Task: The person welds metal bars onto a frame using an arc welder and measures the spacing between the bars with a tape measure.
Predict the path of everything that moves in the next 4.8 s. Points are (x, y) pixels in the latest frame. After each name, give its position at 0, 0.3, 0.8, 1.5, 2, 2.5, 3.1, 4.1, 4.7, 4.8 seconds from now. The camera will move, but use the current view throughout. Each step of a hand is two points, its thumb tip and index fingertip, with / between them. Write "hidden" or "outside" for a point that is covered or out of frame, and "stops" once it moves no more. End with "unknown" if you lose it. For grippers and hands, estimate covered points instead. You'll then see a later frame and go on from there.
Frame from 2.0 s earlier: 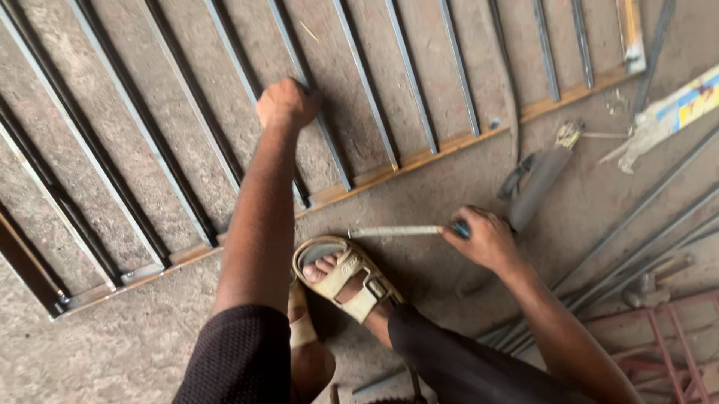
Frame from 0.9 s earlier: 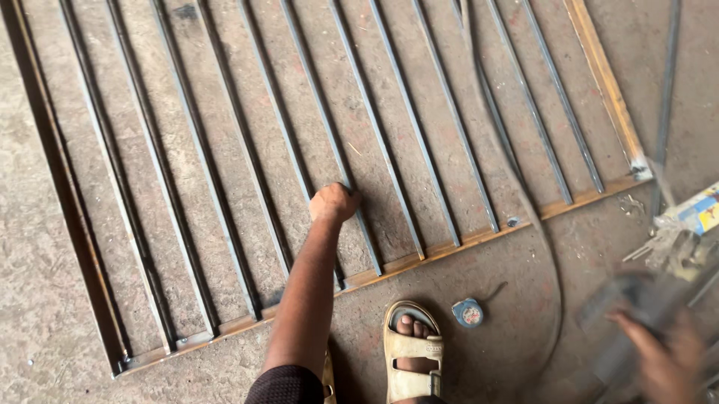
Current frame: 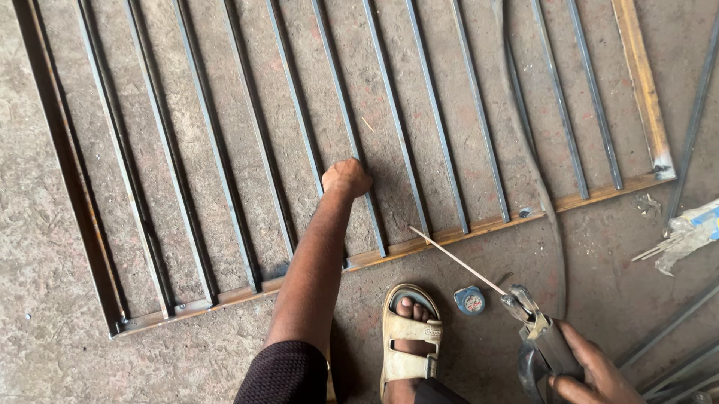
welding electrode holder with rod and cable: (550, 342) (528, 343) (516, 335) (516, 341) (521, 324) (512, 317) (517, 313) (523, 316) stops
left hand: (363, 177)/(353, 176) (363, 176)/(354, 172) (360, 175)/(348, 171) (376, 172)/(359, 168) (358, 163)/(351, 157) (356, 161)/(340, 158) (349, 166)/(338, 162) (361, 174)/(357, 168) stops
right hand: (560, 379)/(564, 330) (535, 380)/(524, 337) (514, 364)/(514, 334) (517, 325)/(517, 299) (522, 340)/(514, 317) (512, 336)/(502, 316) (519, 335)/(506, 319) (522, 329)/(508, 317) (518, 330)/(502, 324) (519, 329)/(504, 322)

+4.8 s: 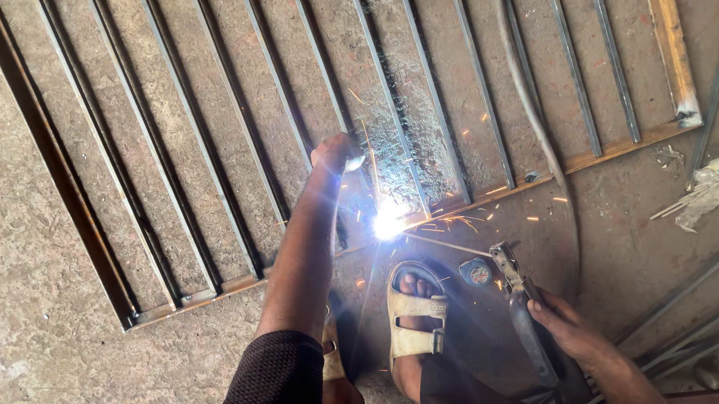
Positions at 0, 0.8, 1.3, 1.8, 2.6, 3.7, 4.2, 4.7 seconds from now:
blue tape measure: (475, 273) (475, 273) (464, 267) (491, 211) (577, 209) (535, 192) (479, 173) (466, 179)
welding electrode holder with rod and cable: (528, 303) (662, 232) (610, 224) stops
left hand: (353, 157)/(352, 149) (359, 151)/(346, 147) (351, 139)/(334, 148) (475, 198)/(473, 214) (408, 134)/(396, 138) (382, 124)/(369, 128) (369, 128)/(363, 132) (376, 128)/(362, 128)
right hand: (530, 302)/(516, 295) (631, 236)/(682, 241) (462, 295)/(456, 258) (479, 212)/(482, 195) (555, 206)/(566, 201) (520, 199)/(535, 184) (467, 183)/(478, 165) (455, 189)/(466, 171)

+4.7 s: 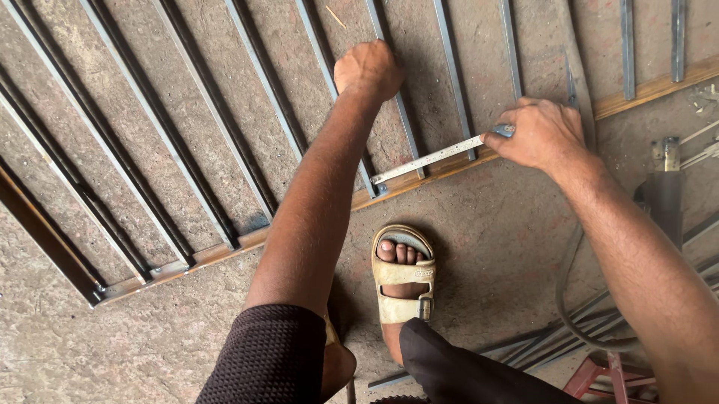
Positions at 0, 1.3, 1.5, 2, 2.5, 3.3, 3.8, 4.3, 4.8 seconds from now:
blue tape measure: (501, 132) (501, 137) (501, 137) (520, 149) (545, 222) (568, 226) stops
welding electrode holder with rod and cable: (665, 191) (665, 191) (665, 191) (665, 191) (665, 191) (690, 199) (687, 296) (582, 272) (568, 262)
left hand: (394, 66)/(377, 65) (396, 61)/(376, 68) (387, 62)/(374, 69) (388, 65)/(377, 66) (399, 46)/(376, 60) (391, 52)/(370, 57) (384, 60)/(367, 61) stops
right hand: (485, 144)/(502, 121) (488, 147)/(503, 127) (487, 147)/(503, 127) (493, 160)/(512, 143) (505, 215)/(516, 208) (668, 213)/outside (644, 337)/(661, 293) (575, 305)/(574, 276) (567, 290)/(562, 272)

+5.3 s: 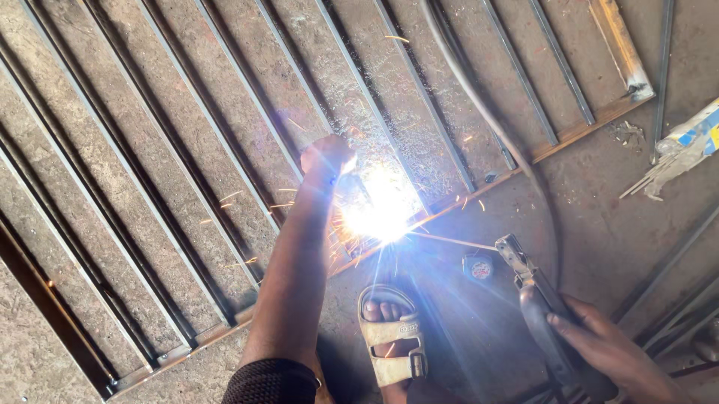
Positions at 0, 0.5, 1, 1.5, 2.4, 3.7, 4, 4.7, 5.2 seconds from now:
blue tape measure: (477, 267) (477, 267) (477, 267) (477, 267) (477, 267) (477, 267) (491, 270) (445, 181) (492, 134)
welding electrode holder with rod and cable: (540, 296) (544, 295) (545, 292) (709, 248) (650, 241) stops
left hand: (344, 155)/(339, 155) (346, 152)/(343, 150) (348, 154)/(344, 151) (351, 150)/(339, 148) (326, 169)/(308, 178) (347, 94)/(343, 108) (383, 118)/(377, 125) (439, 115)/(448, 111) (334, 131)/(327, 130)
right hand: (550, 319)/(543, 302) (556, 309)/(550, 302) (560, 303)/(554, 299) (690, 255)/(686, 254) (481, 335)/(490, 321) (506, 293)/(507, 274) (494, 266)/(479, 246) (455, 136)/(433, 76) (504, 134)/(489, 117)

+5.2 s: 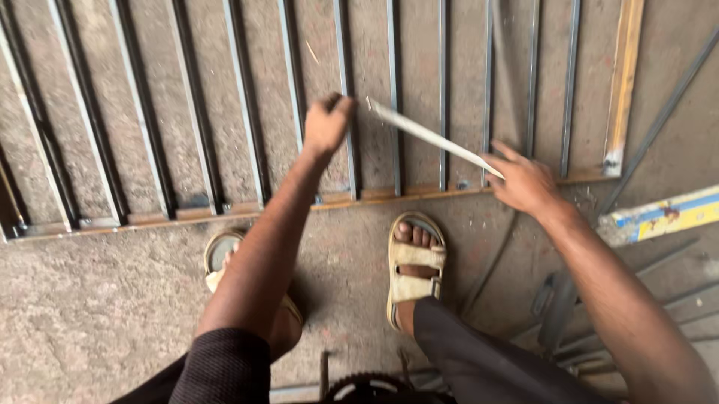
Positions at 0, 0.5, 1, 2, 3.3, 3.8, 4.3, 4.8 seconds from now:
blue tape measure: (508, 180) (506, 168) (488, 175) (496, 181) (494, 182) (491, 183) (493, 234) (473, 265)
left hand: (350, 97)/(342, 92) (406, 103)/(374, 121) (394, 113)/(383, 114) (411, 114)/(390, 118) (412, 115)/(397, 116) (412, 117)/(391, 118) (408, 117)/(390, 114) (397, 110)/(379, 108)
right hand: (493, 179)/(487, 158) (514, 181)/(496, 164) (496, 196)/(479, 170) (500, 204)/(489, 176) (498, 199)/(486, 176) (495, 202)/(483, 178) (485, 245)/(481, 221) (464, 261)/(470, 246)

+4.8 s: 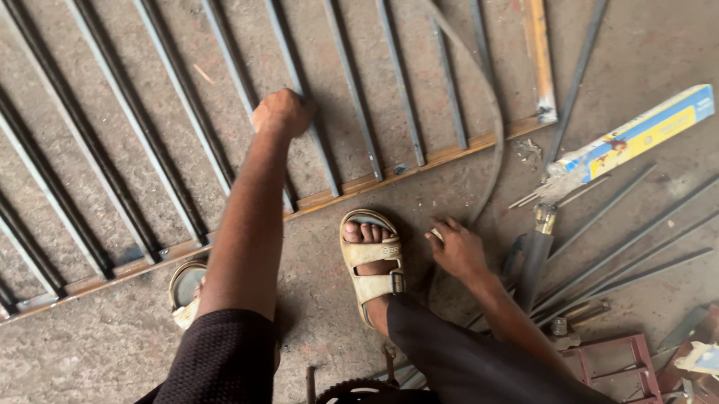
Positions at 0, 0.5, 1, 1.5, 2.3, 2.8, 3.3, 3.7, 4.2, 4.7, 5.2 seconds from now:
blue tape measure: (438, 237) (409, 230) stops
welding electrode holder with rod and cable: (535, 254) (533, 248) (559, 245) (468, 250) (459, 249) (454, 250) (453, 249) (450, 253) (452, 245) (625, 206) (598, 215)
left hand: (314, 103)/(298, 105) (309, 101)/(292, 101) (299, 106)/(289, 104) (300, 103)/(287, 101) (306, 112)/(293, 111) (303, 110)/(296, 108) (308, 110)/(299, 108) (313, 110)/(300, 108) (316, 106)/(298, 105) (309, 113)/(301, 107) (309, 97)/(291, 107)
right hand: (428, 235)/(432, 218) (510, 251)/(569, 246) (547, 263)/(559, 238) (471, 268)/(464, 230) (457, 269)/(450, 237) (457, 266)/(451, 237) (457, 266)/(453, 234) (456, 263)/(455, 239) (467, 252)/(467, 232) (599, 210)/(647, 206) (435, 245)/(433, 224)

